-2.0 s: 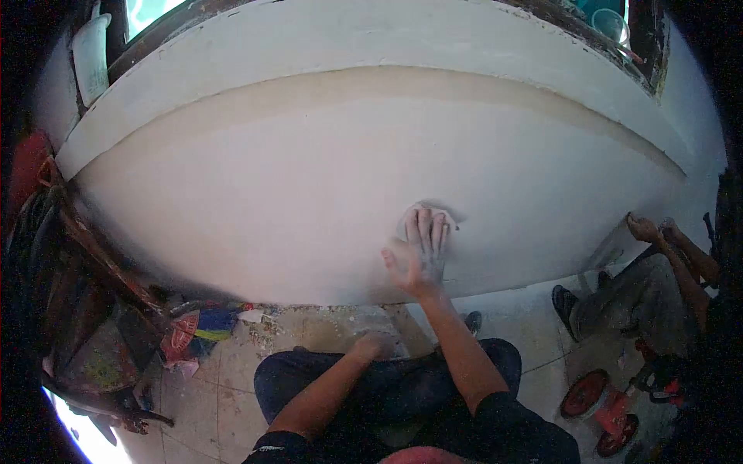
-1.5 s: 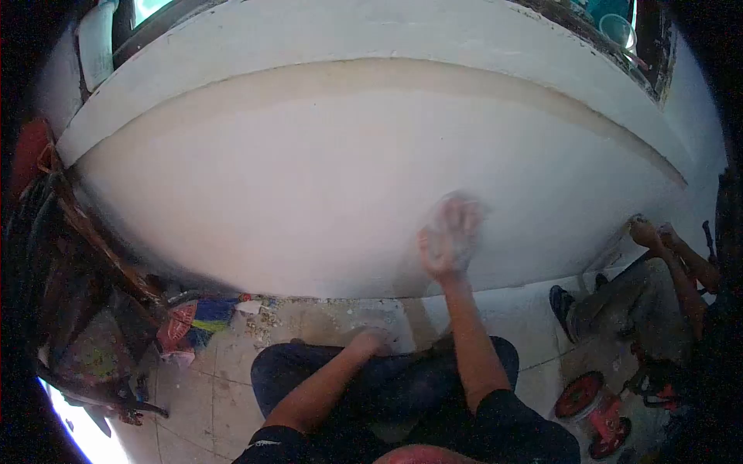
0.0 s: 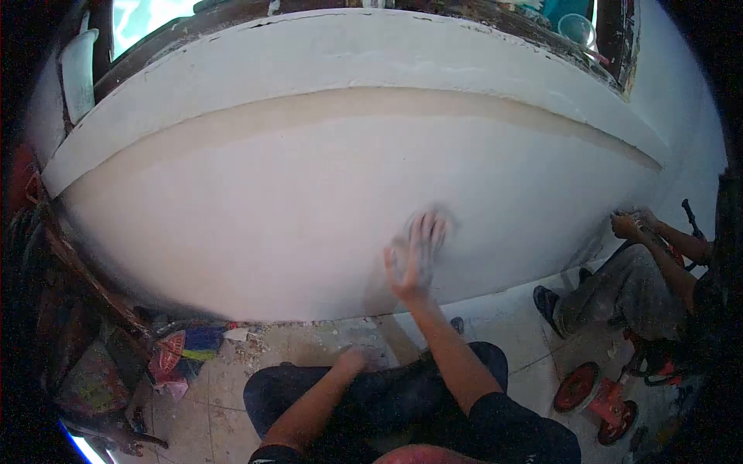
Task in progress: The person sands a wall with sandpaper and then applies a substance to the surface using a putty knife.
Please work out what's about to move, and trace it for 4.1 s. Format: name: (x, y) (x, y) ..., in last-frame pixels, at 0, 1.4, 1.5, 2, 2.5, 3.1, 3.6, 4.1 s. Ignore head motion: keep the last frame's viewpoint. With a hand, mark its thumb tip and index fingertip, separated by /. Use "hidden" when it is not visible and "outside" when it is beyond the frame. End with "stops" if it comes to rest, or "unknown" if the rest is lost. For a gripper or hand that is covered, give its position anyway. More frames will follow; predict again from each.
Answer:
dusty white sandpaper sheet: (431, 226) (424, 235) (439, 206) (434, 190) (430, 216) (426, 215) (446, 192) (436, 199)
right hand: (387, 246)/(421, 212) (382, 256)/(413, 222) (386, 233)/(431, 193) (376, 221)/(424, 179) (380, 242)/(421, 205) (378, 248)/(417, 206) (393, 221)/(439, 180) (387, 231)/(427, 191)

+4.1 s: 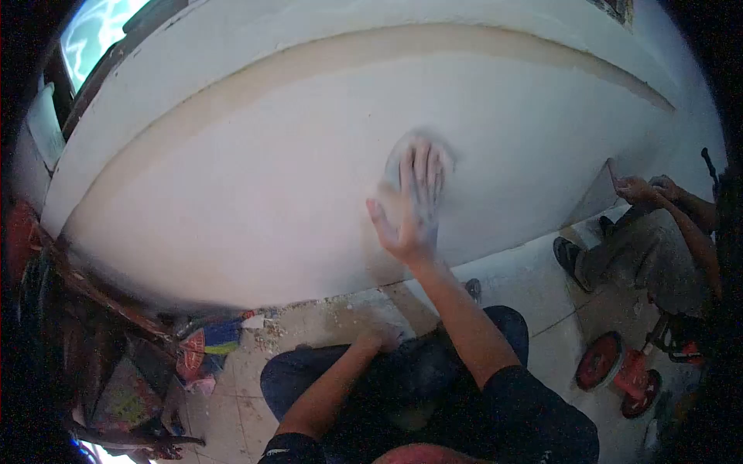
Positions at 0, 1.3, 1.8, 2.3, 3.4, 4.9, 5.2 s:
dusty white sandpaper sheet: (421, 155) (419, 158) (413, 193) (405, 212) (401, 179) (415, 168) (397, 213)
right hand: (371, 199)/(409, 148) (362, 209)/(411, 150) (361, 234)/(401, 182) (364, 244)/(394, 199) (356, 222)/(390, 172) (360, 209)/(401, 157) (362, 238)/(390, 194)

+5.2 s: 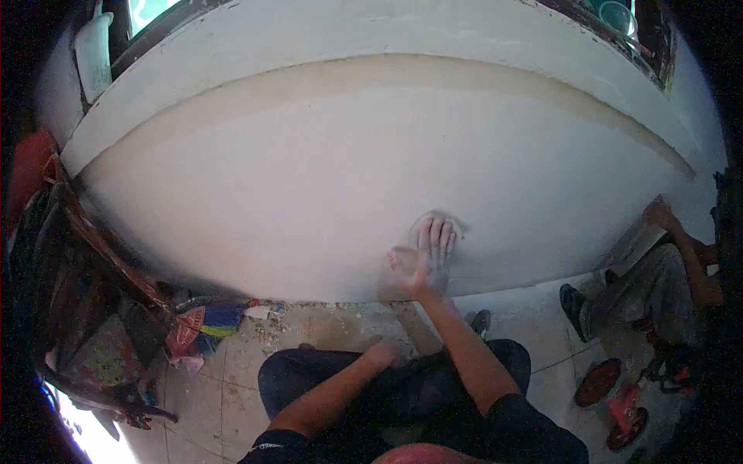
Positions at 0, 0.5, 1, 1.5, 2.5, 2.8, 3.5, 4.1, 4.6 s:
dusty white sandpaper sheet: (437, 232) (463, 201) (472, 188) (473, 199) (437, 225) (456, 204) (486, 173) (485, 190) (458, 223)
left hand: (402, 357)/(400, 355) (414, 352)/(419, 340) (410, 353)/(417, 340) (418, 351)/(420, 336) (417, 349)/(415, 341) (413, 347)/(413, 337) (417, 353)/(413, 344) (403, 352)/(411, 340) (408, 348)/(413, 339)
right hand: (397, 249)/(433, 213) (409, 225)/(454, 186) (413, 220)/(462, 182) (418, 225)/(467, 189) (396, 248)/(431, 209) (403, 234)/(449, 196) (418, 202)/(473, 156) (426, 214)/(481, 177) (412, 242)/(456, 206)

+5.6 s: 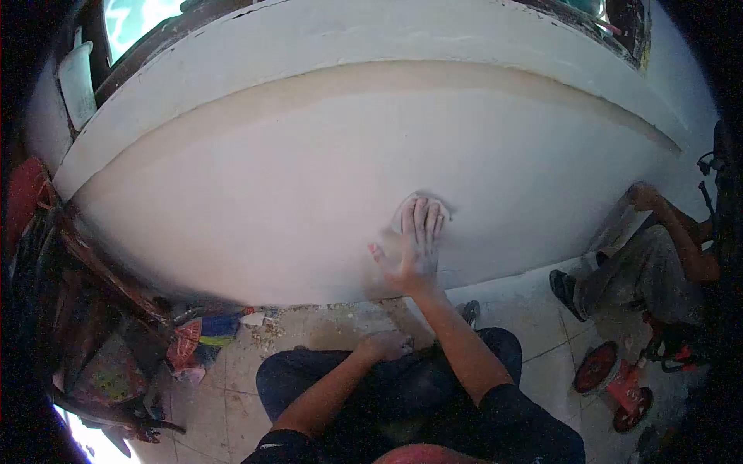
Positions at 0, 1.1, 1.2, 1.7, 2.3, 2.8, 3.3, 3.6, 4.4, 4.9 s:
dusty white sandpaper sheet: hidden (487, 188) (489, 189) (502, 198) (512, 196) (505, 182) (441, 193) (473, 189) (469, 182) (470, 168)

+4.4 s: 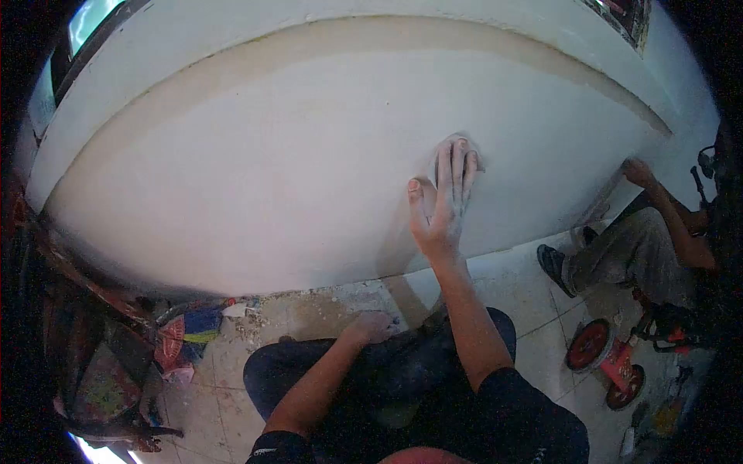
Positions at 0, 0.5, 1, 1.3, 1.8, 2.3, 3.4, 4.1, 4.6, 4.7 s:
dusty white sandpaper sheet: (459, 155) (460, 141) (415, 102) (372, 184) (289, 184) (402, 123) (429, 179) (361, 200) (392, 186) (427, 187)
right hand: (417, 179)/(446, 144) (410, 171)/(451, 128) (353, 151)/(394, 85) (333, 214)/(348, 164) (270, 237)/(268, 176) (348, 163)/(388, 106) (381, 209)/(393, 192) (334, 227)/(351, 187) (358, 210)/(384, 169) (386, 206)/(420, 168)

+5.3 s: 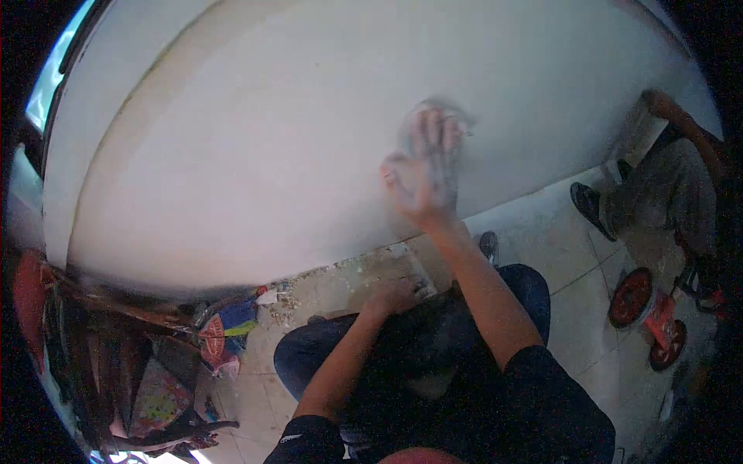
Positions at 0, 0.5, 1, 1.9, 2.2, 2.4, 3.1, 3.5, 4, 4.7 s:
dusty white sandpaper sheet: (437, 124) (396, 144) (401, 116) (350, 141) (354, 149) (329, 121) (302, 162) (280, 158) (192, 188) (248, 171)
left hand: (424, 288)/(417, 276) (426, 288)/(417, 279) (427, 286)/(419, 279) (355, 207)/(360, 158) (372, 191)/(355, 144) (352, 162)/(316, 115) (335, 189)/(278, 160) (321, 185)/(259, 159) (238, 180)/(186, 180) (283, 185)/(223, 173)
right hand: (388, 165)/(417, 114) (353, 191)/(375, 134) (350, 165)/(386, 104) (377, 184)/(353, 173) (398, 210)/(383, 193) (380, 230)/(372, 219) (375, 272)/(376, 258) (376, 273)/(378, 260) (385, 273)/(383, 258) (375, 269)/(375, 261)

